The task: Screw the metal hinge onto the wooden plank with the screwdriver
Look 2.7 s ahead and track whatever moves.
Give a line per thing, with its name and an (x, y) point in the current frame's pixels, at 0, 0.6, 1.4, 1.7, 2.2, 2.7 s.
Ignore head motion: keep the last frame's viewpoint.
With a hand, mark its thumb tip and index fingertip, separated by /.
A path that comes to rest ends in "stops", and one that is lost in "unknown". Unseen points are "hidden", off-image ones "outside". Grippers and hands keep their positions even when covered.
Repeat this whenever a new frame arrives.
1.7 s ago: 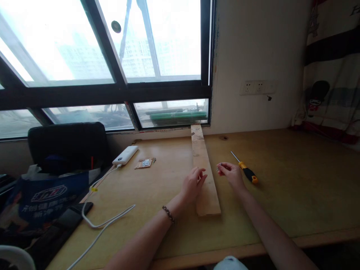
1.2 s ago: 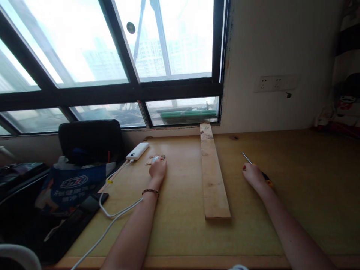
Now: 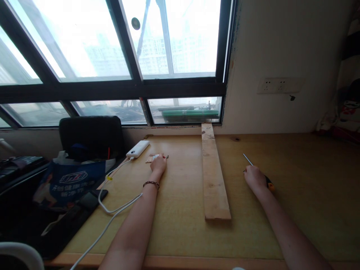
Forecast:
small metal screw: (167, 157) (170, 155) (223, 168) (223, 169) (235, 169) (240, 174)
left hand: (166, 158)/(165, 158) (170, 157)/(170, 158) (223, 170)/(222, 172) (225, 172)/(222, 175) (224, 174)/(218, 181) (201, 165)/(201, 164)
right hand: (245, 171)/(246, 174) (236, 167)/(235, 166) (224, 171)/(225, 169) (225, 170)/(225, 168) (235, 170)/(235, 171) (241, 173)/(242, 173)

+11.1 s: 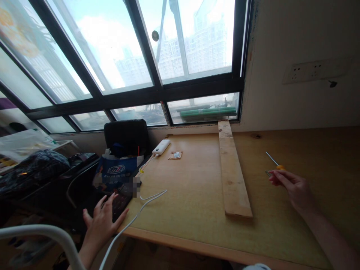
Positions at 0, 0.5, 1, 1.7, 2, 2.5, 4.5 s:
metal hinge on small wood piece: (175, 155) (175, 155) (175, 155) (179, 154) (184, 150) (215, 147) (214, 149)
right hand: (275, 174)/(272, 172) (277, 173)/(273, 172) (276, 170)/(275, 169) (277, 168)/(278, 166) (253, 164)/(250, 162) (217, 144)/(218, 146) (222, 146)/(222, 143)

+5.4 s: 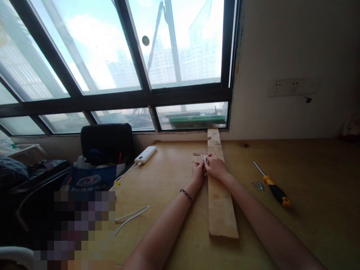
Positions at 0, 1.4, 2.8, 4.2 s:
left hand: (205, 160)/(206, 162) (98, 219)/(89, 205) (186, 243)/(185, 252) (205, 160)/(206, 161)

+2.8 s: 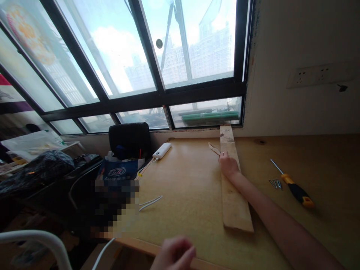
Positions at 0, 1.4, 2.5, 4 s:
small metal screw: hidden hidden (272, 171) (224, 151)
left hand: (202, 228)/(201, 236) (218, 155)/(219, 157) stops
right hand: (223, 156)/(223, 157) (219, 158)/(218, 154) (273, 170)/(269, 169) (224, 148)/(224, 148)

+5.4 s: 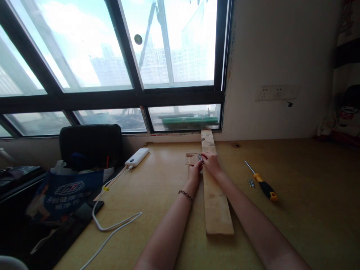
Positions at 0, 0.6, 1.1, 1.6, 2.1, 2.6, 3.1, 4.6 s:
small metal screw: hidden hidden hidden hidden hidden (241, 173) (203, 156) (203, 157)
right hand: (203, 156)/(199, 155) (203, 156)/(200, 155) (202, 157)/(198, 156) (221, 156)/(217, 154) (250, 178)/(249, 179) (241, 172)/(239, 173) (206, 153)/(205, 152) (206, 157)/(203, 154)

